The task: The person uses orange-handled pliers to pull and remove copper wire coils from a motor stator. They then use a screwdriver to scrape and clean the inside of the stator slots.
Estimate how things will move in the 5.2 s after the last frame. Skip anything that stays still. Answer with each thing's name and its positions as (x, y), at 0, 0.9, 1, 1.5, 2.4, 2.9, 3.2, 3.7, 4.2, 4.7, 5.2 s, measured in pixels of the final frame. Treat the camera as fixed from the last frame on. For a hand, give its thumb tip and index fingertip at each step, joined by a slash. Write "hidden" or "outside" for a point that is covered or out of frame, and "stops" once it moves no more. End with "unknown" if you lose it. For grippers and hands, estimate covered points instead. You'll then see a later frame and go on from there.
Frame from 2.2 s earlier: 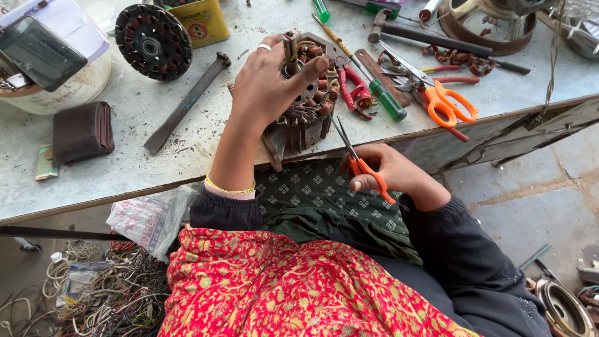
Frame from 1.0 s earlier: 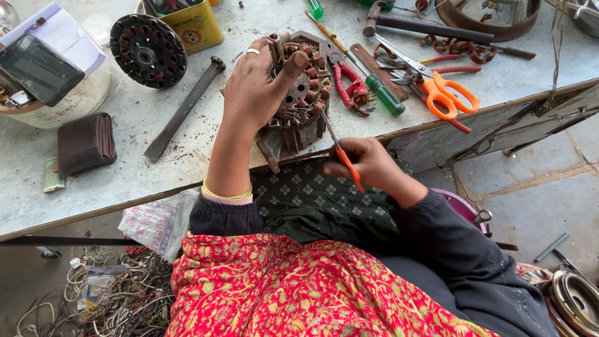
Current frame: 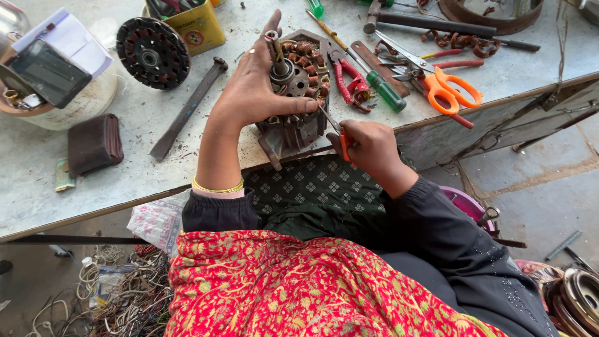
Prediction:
small orange-handled scissors: (342, 137) (351, 138) (350, 133) (346, 137) (342, 132) (343, 134) (352, 142) (356, 145) (357, 137) (352, 140) (357, 142)
left hand: (312, 112)/(274, 13) (314, 115)/(275, 11) (315, 114)/(275, 11) (314, 111)/(274, 12) (313, 111)/(270, 12) (319, 116)/(275, 58) (346, 178)/(360, 118) (367, 185)/(368, 128) (360, 166)/(387, 141) (348, 162)/(380, 142) (354, 162)/(384, 142)
right hand: (326, 141)/(342, 131) (364, 145)/(351, 167) (354, 139)/(346, 164) (334, 161)/(344, 163) (332, 155)/(339, 156) (338, 141)/(330, 143) (343, 148)/(329, 148) (347, 152)/(327, 140) (341, 144)/(334, 141) (339, 146)/(333, 150) (348, 146)/(330, 154)

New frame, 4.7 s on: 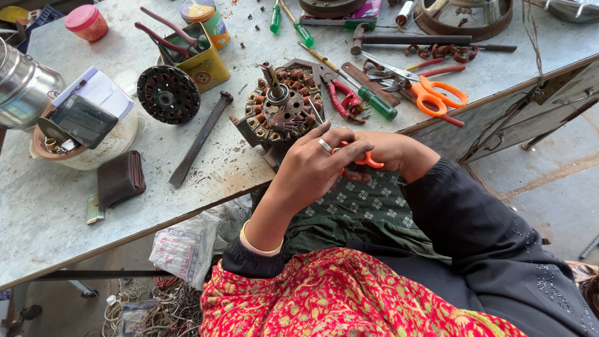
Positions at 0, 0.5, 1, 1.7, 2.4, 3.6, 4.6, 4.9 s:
small orange-handled scissors: (348, 147) (352, 149) (353, 154) (337, 149) (332, 149) (340, 151) (332, 156) (330, 154)
left hand: (345, 166)/(369, 145) (350, 165)/(372, 144) (349, 167)/(360, 142) (328, 189)/(315, 165) (300, 137)/(262, 98) (301, 133)/(267, 96) (297, 136)/(264, 98) (297, 135)/(264, 98)
right hand: (339, 155)/(334, 159) (346, 154)/(331, 163) (359, 150)/(335, 142) (345, 152)/(327, 156) (337, 151)/(315, 152) (330, 166)/(326, 156) (323, 168)/(317, 162) (320, 168)/(318, 164)

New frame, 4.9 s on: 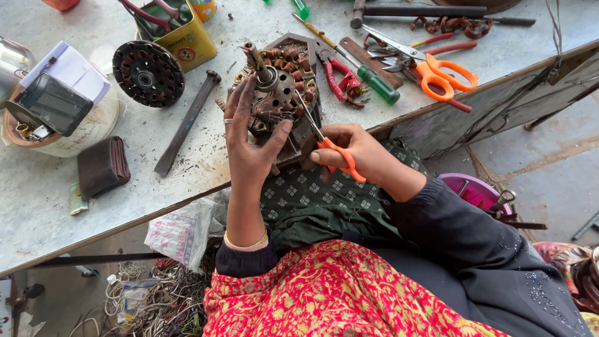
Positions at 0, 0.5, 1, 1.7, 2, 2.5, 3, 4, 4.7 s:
small orange-handled scissors: (326, 143) (326, 144) (319, 144) (318, 140) (317, 132) (316, 141) (318, 144) (345, 233) (324, 226)
left hand: (289, 123)/(251, 81) (337, 201)/(306, 171) (344, 170)/(316, 125) (342, 158)/(319, 123) (334, 142)/(319, 127) (339, 155)/(325, 125) (340, 157)/(322, 125) (326, 196)/(342, 218) (308, 198)/(325, 193)
right hand: (314, 158)/(313, 154) (313, 159)/(314, 155) (306, 158)/(305, 151) (308, 150)/(305, 143) (305, 143)/(307, 140) (304, 155)/(306, 147) (307, 160)/(305, 149) (347, 269)/(334, 203) (338, 249)/(328, 210)

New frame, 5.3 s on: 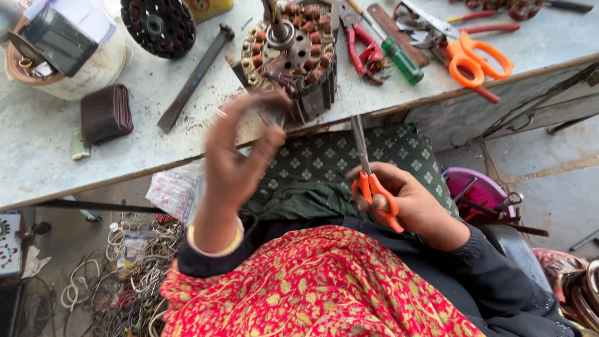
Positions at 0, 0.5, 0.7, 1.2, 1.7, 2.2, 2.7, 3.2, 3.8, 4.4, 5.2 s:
small orange-handled scissors: (368, 178) (356, 152) (352, 153) (364, 160) (363, 143) (354, 119) (350, 126) (352, 118) (354, 135) (382, 176) (355, 173)
motor stator with copper coils and shaft: (286, 49) (285, 62) (290, 57) (293, 59) (297, 61) (297, 60) (297, 58) (300, 62) (297, 60) (287, 59) (287, 59)
left hand: (280, 130)/(271, 94) (276, 39)/(267, 2) (288, 39)/(281, 9) (292, 41)/(286, 5) (296, 40)/(286, 4) (296, 38)/(286, 8) (296, 37)/(288, 9) (297, 37)/(288, 10) (294, 36)/(288, 9) (245, 57)/(196, 4) (363, 183)/(359, 136)
right hand: (377, 201)/(351, 177) (358, 165)/(340, 155) (354, 164)/(336, 154) (362, 165)/(342, 158) (356, 147)/(338, 142) (355, 107)/(326, 127) (333, 139)/(331, 134) (329, 119)/(329, 132) (331, 155)/(336, 146) (361, 194)/(377, 168) (357, 200)/(370, 165)

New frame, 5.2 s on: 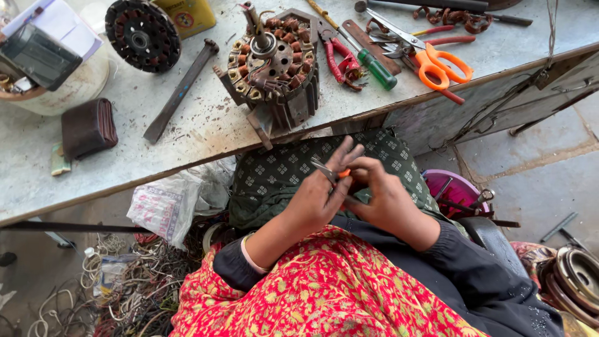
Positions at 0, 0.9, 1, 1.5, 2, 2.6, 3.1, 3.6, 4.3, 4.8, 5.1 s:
small orange-handled scissors: (339, 175) (338, 92) stops
motor stator with copper coils and shaft: (271, 58) (271, 58) (271, 58) (274, 59) (272, 61) (268, 64) (269, 60) (263, 58) (258, 65) stops
left hand: (349, 180)/(344, 135) (257, 126)/(236, 101) (271, 116)/(250, 90) (295, 93)/(283, 79) (297, 94)/(286, 83) (295, 96)/(280, 82) (296, 92)/(282, 80) (291, 91)/(278, 80) (285, 101)/(273, 89) (282, 100)/(270, 93) (283, 100)/(270, 94)
right hand: (343, 198)/(355, 163) (327, 88)/(328, 80) (319, 91)/(317, 77) (305, 91)/(291, 72) (303, 91)/(290, 73) (303, 91)/(292, 77) (303, 97)/(290, 71) (302, 98)/(295, 71) (295, 111)/(288, 78) stops

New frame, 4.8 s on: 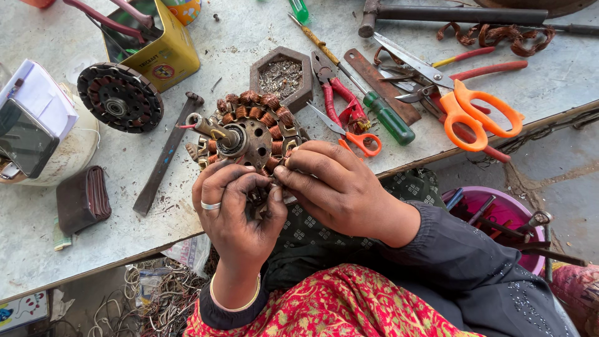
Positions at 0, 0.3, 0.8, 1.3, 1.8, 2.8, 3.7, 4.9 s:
motor stator with copper coils and shaft: (247, 142) (247, 144) (245, 147) (245, 153) (245, 160) (245, 165) (245, 172) (364, 269)
left hand: (276, 187)/(262, 183) (278, 188)/(262, 184) (279, 186)/(263, 185) (278, 188)/(262, 185) (280, 191)/(263, 187) (229, 185)/(182, 153) (151, 100)/(173, 91) (263, 336)/(296, 322)
right hand: (293, 194)/(279, 170) (292, 194)/(279, 173) (291, 196)/(280, 173) (293, 195)/(281, 177) (294, 204)/(278, 180) (347, 322)/(342, 304) (348, 309)/(338, 287) (387, 298)/(363, 237)

